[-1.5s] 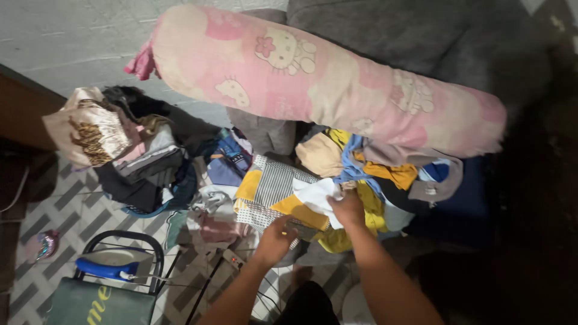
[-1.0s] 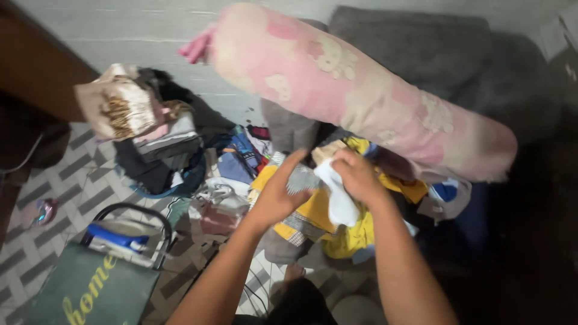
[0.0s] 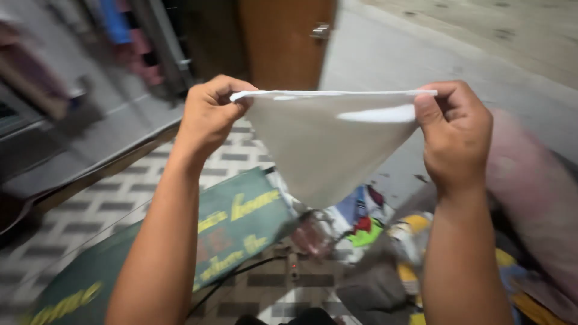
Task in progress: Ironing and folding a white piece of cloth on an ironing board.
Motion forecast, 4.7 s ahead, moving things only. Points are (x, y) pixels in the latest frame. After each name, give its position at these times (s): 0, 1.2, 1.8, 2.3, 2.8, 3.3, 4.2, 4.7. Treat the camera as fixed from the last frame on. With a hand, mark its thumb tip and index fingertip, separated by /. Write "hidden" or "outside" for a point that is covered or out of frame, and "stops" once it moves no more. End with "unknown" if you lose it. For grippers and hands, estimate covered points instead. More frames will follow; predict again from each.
white rectangular cloth: (327, 140) (193, 236) (205, 233) (199, 240) (190, 230) stops
blue and white iron: (278, 179) (278, 179) (278, 179) (278, 179) (278, 179) (278, 179) (293, 175) (255, 166)
left hand: (252, 102)/(255, 97) (147, 292)/(145, 287) (142, 307)/(148, 299) (130, 264)/(131, 260) (143, 250)/(126, 238) (167, 283)/(142, 261) (239, 206)/(232, 186) (166, 259)/(158, 250)
right hand: (420, 95)/(418, 99) (245, 215)/(248, 208) (269, 212)/(273, 215) (247, 191)/(247, 191) (230, 191)/(232, 172) (234, 228)/(238, 203) (297, 178)/(301, 168) (260, 169)/(260, 159)

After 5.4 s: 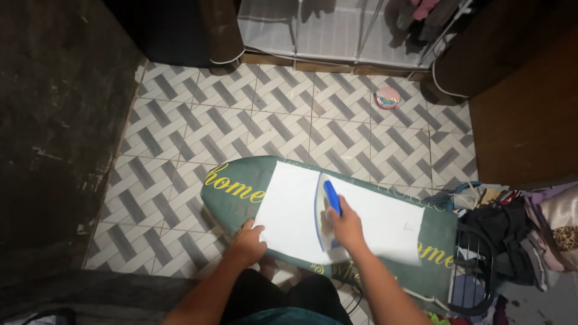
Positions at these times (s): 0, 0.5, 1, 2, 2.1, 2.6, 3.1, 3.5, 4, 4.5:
blue and white iron: (330, 213) (378, 279) (341, 232) (295, 205) (294, 204) (295, 201) (271, 237) (247, 262) (306, 229) (293, 231)
left hand: (263, 244)/(262, 229) (267, 245)/(269, 230) (268, 251)/(267, 247) (251, 268)/(255, 251) (251, 269)/(253, 250) (251, 270)/(255, 250) (220, 257)/(219, 243) (184, 263)/(183, 248) (247, 272)/(246, 249) (246, 274)/(245, 251)
right hand: (330, 209)/(336, 195) (382, 280)/(388, 264) (346, 236)/(353, 215) (298, 202)/(305, 182) (293, 206)/(295, 185) (297, 199)/(299, 178) (273, 237)/(270, 215) (249, 275)/(236, 255) (302, 232)/(306, 208) (299, 227)/(301, 203)

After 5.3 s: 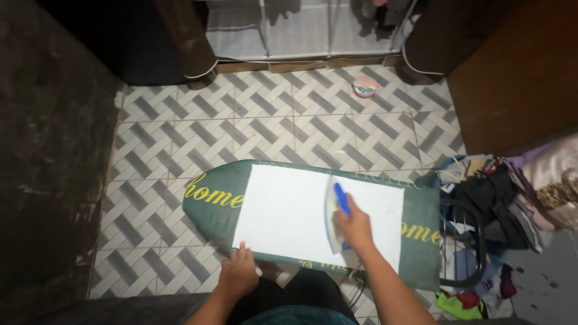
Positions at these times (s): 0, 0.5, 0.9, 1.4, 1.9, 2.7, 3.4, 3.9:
blue and white iron: (339, 214) (372, 215) (403, 215) (396, 242) (324, 262) (331, 280) (323, 238) (362, 231)
left hand: (252, 269)/(246, 248) (298, 245)/(304, 224) (300, 260)/(302, 229) (276, 250)/(272, 243) (237, 266)/(253, 246) (233, 271)/(241, 234) (226, 259)/(226, 244) (227, 273)/(235, 249)
right hand: (338, 211)/(348, 193) (373, 211)/(383, 195) (403, 211)/(412, 198) (399, 242)/(416, 230) (328, 261)/(343, 256) (339, 278)/(356, 278) (326, 234)/(342, 225) (367, 227)/(381, 218)

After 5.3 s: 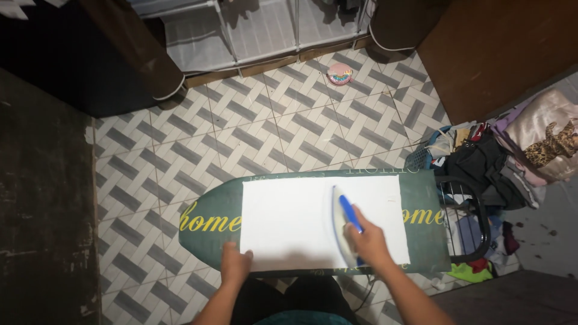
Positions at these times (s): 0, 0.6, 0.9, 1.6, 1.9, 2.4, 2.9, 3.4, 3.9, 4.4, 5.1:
blue and white iron: (347, 227) (346, 210) (329, 221) (288, 215) (282, 207) (273, 230) (235, 268) (318, 231) (412, 229) (446, 213) (457, 202)
left hand: (249, 250)/(239, 240) (250, 251)/(246, 253) (250, 249)/(248, 255) (252, 254)/(253, 254) (254, 259)/(256, 258) (231, 275)/(237, 274) (177, 317)/(179, 310) (251, 275)/(256, 246) (288, 272)/(288, 248) (385, 244)/(386, 218) (254, 274)/(254, 263)
right hand: (350, 223)/(355, 205) (343, 208)/(347, 191) (331, 219)/(330, 198) (285, 213)/(279, 193) (272, 205)/(269, 186) (259, 238)/(251, 217) (224, 283)/(209, 263) (312, 237)/(313, 214) (426, 227)/(433, 211) (458, 218)/(470, 201) (397, 267)/(388, 250)

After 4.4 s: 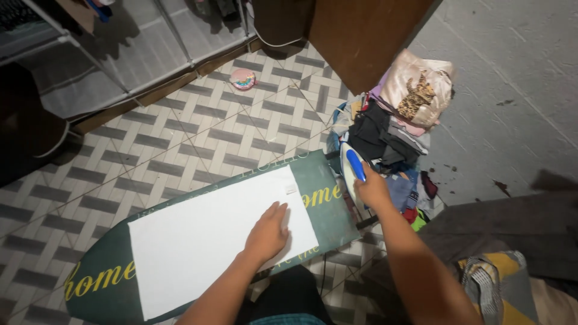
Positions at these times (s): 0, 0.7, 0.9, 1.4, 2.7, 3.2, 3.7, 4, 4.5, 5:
white rectangular cloth: (222, 240) (222, 240) (225, 225) (248, 244) (232, 213) (244, 218) (251, 217) (249, 217) (240, 214) (233, 214)
blue and white iron: (356, 178) (360, 166) stops
left hand: (286, 230)/(284, 204) (170, 305)/(170, 293) (165, 311)/(168, 295) (176, 306)/(172, 304) (136, 205)/(137, 202) (181, 281)/(172, 276) (183, 291)/(174, 279) (173, 262)/(167, 253) (167, 229)/(148, 218) (234, 230)/(209, 206)
right hand: (356, 181)/(363, 161) (311, 245)/(302, 232) (315, 231)/(309, 225) (349, 245)/(348, 240) (284, 143)/(293, 142) (321, 217)/(333, 213) (333, 218)/(337, 222) (318, 182)/(322, 180) (294, 163)/(297, 153) (296, 197)/(307, 170)

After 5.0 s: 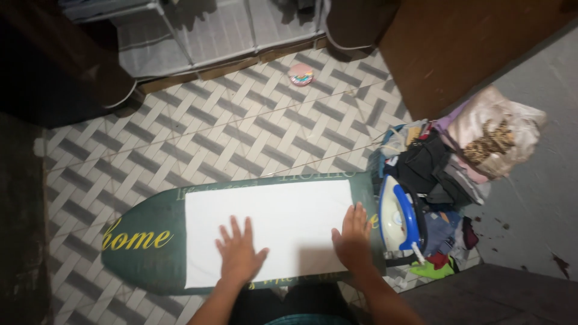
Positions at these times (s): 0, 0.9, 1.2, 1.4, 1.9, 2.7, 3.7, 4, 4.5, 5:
blue and white iron: (398, 215) (335, 223) (256, 248) (244, 219) (226, 218) (218, 246) (209, 257) (193, 272) (177, 276) (219, 220)
left hand: (266, 251)/(246, 218) (214, 271)/(215, 268) (199, 290)/(199, 271) (201, 276)/(191, 266) (206, 281)/(203, 279) (205, 284)/(204, 280) (198, 290)/(202, 291) (176, 307)/(182, 304) (102, 311)/(100, 307) (208, 286)/(206, 261)
right hand: (334, 231)/(353, 207) (331, 224)/(345, 200) (247, 252)/(261, 228) (232, 221)/(244, 197) (213, 218)/(223, 196) (200, 252)/(207, 225) (193, 270)/(188, 244) (183, 284)/(162, 264) (158, 285)/(155, 259) (206, 223)/(207, 200)

